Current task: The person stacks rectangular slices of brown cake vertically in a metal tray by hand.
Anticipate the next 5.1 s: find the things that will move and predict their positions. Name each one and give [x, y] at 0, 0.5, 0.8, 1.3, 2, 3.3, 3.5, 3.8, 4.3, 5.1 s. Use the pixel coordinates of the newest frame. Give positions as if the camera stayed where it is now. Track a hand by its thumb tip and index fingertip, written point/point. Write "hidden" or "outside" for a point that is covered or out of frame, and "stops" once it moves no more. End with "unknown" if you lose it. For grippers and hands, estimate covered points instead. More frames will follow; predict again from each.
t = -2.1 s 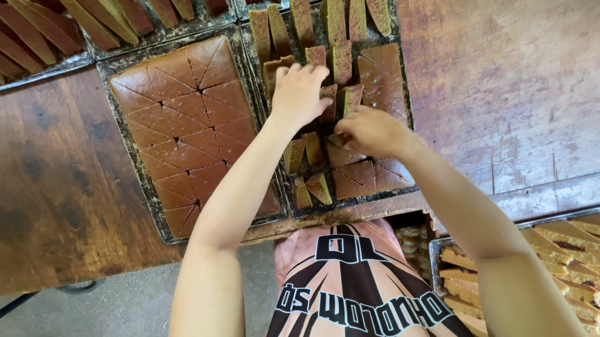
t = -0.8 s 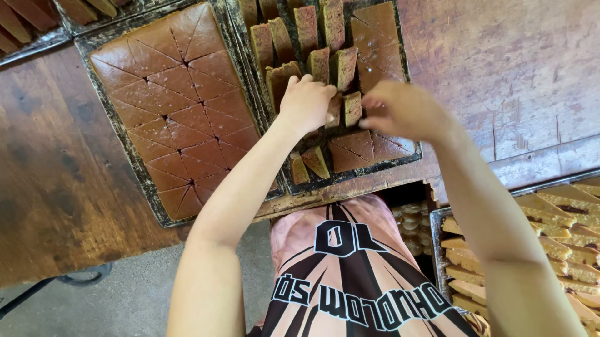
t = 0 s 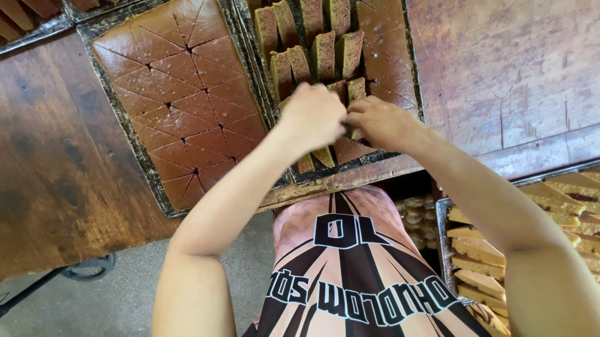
brown cake slice: [349, 151] [369, 151] [351, 148] [346, 142] [355, 123] stops
brown cake slice: [357, 134] [364, 121] [365, 132] [372, 132] [380, 114] stops
brown cake slice: hidden hidden hidden hidden outside [418, 4] [415, 10] outside outside outside
brown cake slice: hidden hidden hidden hidden [362, 12] [384, 10] outside outside outside outside
brown cake slice: hidden hidden hidden hidden hidden outside outside outside outside [456, 45]
brown cake slice: hidden hidden hidden hidden hidden [379, 50] [379, 50] [379, 50] [379, 50] [388, 75]
left hand: [338, 135]/[325, 125] [361, 158]/[365, 142] [366, 131]/[349, 116] [342, 142]/[337, 129] outside [365, 42]/[382, 12] [372, 19]/outside [384, 5]/outside outside [380, 91]/[377, 65]
right hand: [360, 137]/[348, 121] [373, 128]/[363, 108] [369, 134]/[359, 118] [375, 131]/[364, 114] [382, 8]/outside [432, 21]/[430, 15] [431, 21]/[429, 14] outside [378, 31]/[395, 6] [431, 80]/[438, 75]

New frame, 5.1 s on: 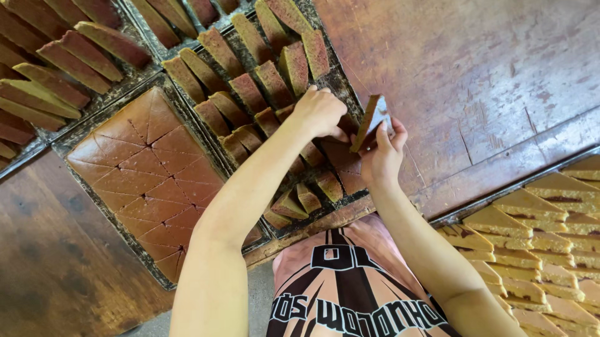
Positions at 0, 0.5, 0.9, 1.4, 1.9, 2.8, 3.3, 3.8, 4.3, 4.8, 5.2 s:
brown cake slice: [372, 122] [370, 114] [336, 101] [330, 89] stops
brown cake slice: [344, 126] [334, 106] [313, 108] [310, 102] [307, 96] stops
brown cake slice: hidden [340, 134] [340, 134] [340, 134] [374, 108] [375, 132] [344, 121] stops
brown cake slice: hidden [335, 151] [335, 151] [335, 151] [337, 141] [345, 126] [325, 142] [325, 131] stops
brown cake slice: hidden [359, 166] [359, 166] [359, 166] [359, 166] [359, 166] [360, 163] [399, 142] [399, 149] [365, 152] [363, 153]
brown cake slice: hidden [350, 182] [350, 182] [350, 182] [350, 182] [350, 182] [350, 182] [365, 176] [370, 151] [347, 171] [346, 164]
left hand: [341, 141]/[334, 117] [350, 97]/[330, 73] [317, 112]/[313, 84] [309, 105]/[304, 87] [345, 131]/[340, 119] [352, 154]/[349, 97] [326, 140]/[323, 123] [365, 188]/[364, 167] [381, 161]/[367, 134] [349, 176]/[340, 157] [344, 167]/[335, 156]
right hand: [385, 123]/[392, 116] [399, 105]/[377, 100] [335, 96]/[346, 80] [338, 107]/[350, 77] [363, 123]/[381, 108] [407, 125]/[386, 120] [348, 164]/[368, 151] [416, 140]/[417, 136] [419, 143]/[403, 138] [370, 157]/[382, 132] [361, 171]/[369, 141]

